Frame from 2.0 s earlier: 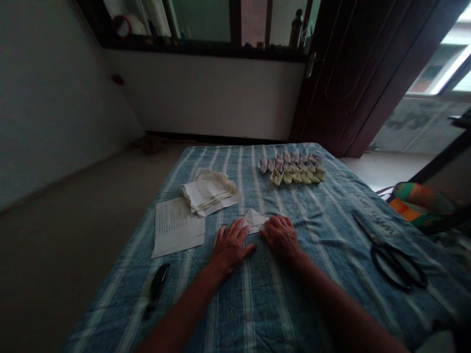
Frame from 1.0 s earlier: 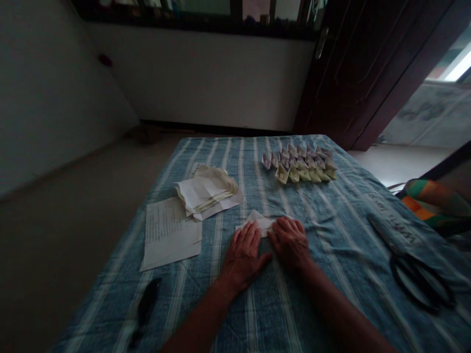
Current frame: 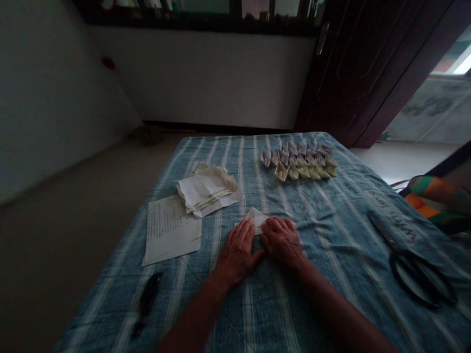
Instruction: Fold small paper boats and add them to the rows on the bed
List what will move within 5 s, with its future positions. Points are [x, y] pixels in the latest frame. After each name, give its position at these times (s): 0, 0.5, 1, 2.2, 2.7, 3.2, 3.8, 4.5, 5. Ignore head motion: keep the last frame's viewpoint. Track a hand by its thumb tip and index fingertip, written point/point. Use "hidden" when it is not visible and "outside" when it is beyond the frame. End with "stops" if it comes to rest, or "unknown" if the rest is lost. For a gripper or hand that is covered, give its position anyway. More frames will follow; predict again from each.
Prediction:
folded white paper: [256, 220] [255, 223] [253, 223] [255, 219] [258, 221] [269, 221] [268, 212] [257, 215] [258, 222]
left hand: [261, 250]/[256, 226] [250, 247]/[244, 229] [245, 248]/[239, 230] [258, 246]/[254, 228] [256, 241]/[253, 228] [262, 223]/[264, 224] [263, 213]/[265, 214] [255, 216]/[250, 210] [249, 232]/[245, 223]
right hand: [262, 235]/[262, 233] [270, 229]/[271, 230] [271, 229]/[271, 231] [260, 234]/[259, 226] [273, 225]/[274, 226] [279, 219]/[277, 224] [281, 216]/[278, 220] [264, 233]/[264, 218] [274, 228]/[268, 231]

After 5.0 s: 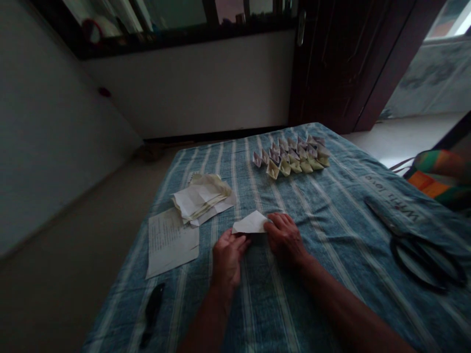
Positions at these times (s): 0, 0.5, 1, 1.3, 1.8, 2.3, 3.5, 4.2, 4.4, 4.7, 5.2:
left hand: [245, 235]/[240, 226] [248, 237]/[255, 232] [245, 231]/[249, 231] [244, 227]/[245, 230] [242, 225]/[245, 224] [237, 224]/[244, 224] [247, 228]/[249, 229] stops
right hand: [269, 228]/[264, 232] [273, 231]/[267, 233] [266, 229]/[267, 232] [268, 226]/[269, 231] [274, 224]/[270, 227] [276, 226]/[271, 231] [276, 221]/[272, 225] [274, 216]/[271, 220] [271, 217]/[268, 221] [265, 224]/[261, 227] [261, 229]/[256, 227]

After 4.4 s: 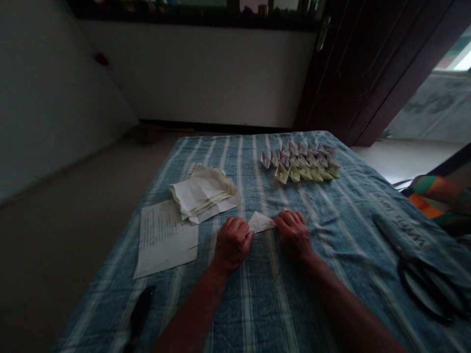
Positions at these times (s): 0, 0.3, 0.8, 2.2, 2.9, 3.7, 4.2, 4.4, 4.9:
left hand: [251, 230]/[250, 235] [251, 230]/[250, 234] [248, 230]/[250, 232] [268, 256]/[266, 236] [268, 256]/[266, 237] [269, 256]/[266, 235] [265, 252]/[255, 233] [263, 250]/[253, 234] [258, 249]/[250, 234]
right hand: [278, 223]/[273, 227] [271, 230]/[265, 232] [266, 234]/[261, 231] [265, 237]/[261, 233] [265, 237]/[261, 233] [267, 236]/[263, 235] [271, 231]/[270, 236] [273, 231]/[273, 237] [281, 227]/[281, 236]

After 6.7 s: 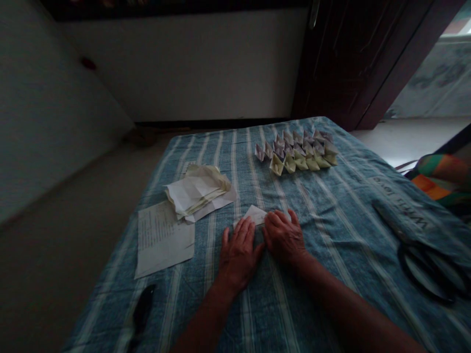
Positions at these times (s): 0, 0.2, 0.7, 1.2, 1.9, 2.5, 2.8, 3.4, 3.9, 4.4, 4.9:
folded white paper: [255, 216] [255, 216] [255, 216] [255, 217] [251, 214] [245, 219] [243, 226] [242, 245] [245, 246] [249, 259] [251, 273]
left hand: [262, 242]/[256, 224] [257, 242]/[251, 224] [248, 236]/[241, 223] [249, 228]/[249, 217] [247, 226]/[249, 223] [243, 226]/[242, 213] [241, 232]/[242, 221] [240, 245]/[229, 218] [246, 253]/[241, 232] [242, 259]/[251, 255] [243, 265]/[251, 257]
right hand: [266, 227]/[264, 225] [268, 225]/[267, 227] [277, 218]/[278, 223] [266, 225]/[265, 223] [259, 223]/[260, 225] [257, 225]/[256, 227] [256, 232]/[255, 234] [254, 249]/[257, 257] [259, 251]/[258, 261] [261, 258]/[256, 257] [263, 264]/[254, 261]

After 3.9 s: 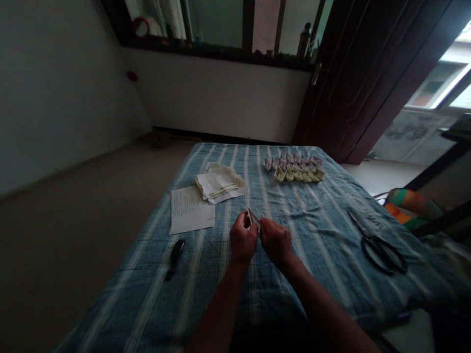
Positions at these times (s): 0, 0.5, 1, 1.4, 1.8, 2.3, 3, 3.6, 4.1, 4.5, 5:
folded white paper: [253, 221] [255, 230] [256, 239] [255, 237] [255, 238] [253, 238] [259, 248] stops
left hand: [253, 225]/[251, 211] [251, 226]/[257, 227] [252, 229]/[257, 229] [251, 228]/[256, 231] [250, 226]/[251, 238] [250, 227]/[252, 237] [259, 245]/[264, 244] [259, 242]/[258, 245] [260, 241]/[259, 243] [259, 241]/[260, 243] [261, 241]/[261, 246]
right hand: [263, 224]/[261, 233] [263, 231]/[259, 232] [264, 235]/[258, 234] [262, 236]/[258, 233] [261, 236]/[258, 226] [263, 254]/[253, 254] [260, 252]/[257, 251] [263, 249]/[262, 240] [261, 246]/[261, 247] [264, 243]/[263, 246] [265, 239]/[262, 244]

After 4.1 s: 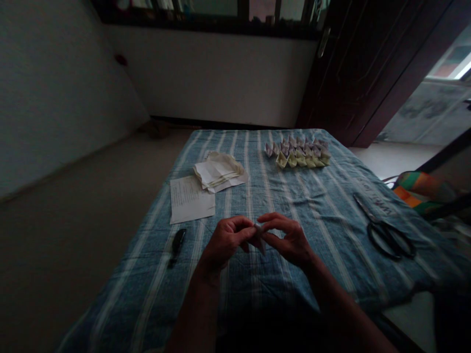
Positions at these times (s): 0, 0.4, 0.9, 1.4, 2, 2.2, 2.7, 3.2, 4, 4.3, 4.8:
right hand: [260, 235]/[260, 236] [263, 232]/[262, 235] [264, 228]/[261, 232] [260, 234]/[259, 234] [261, 232]/[259, 232] [261, 232]/[260, 232] [261, 234]/[261, 232] [264, 229]/[261, 231] stops

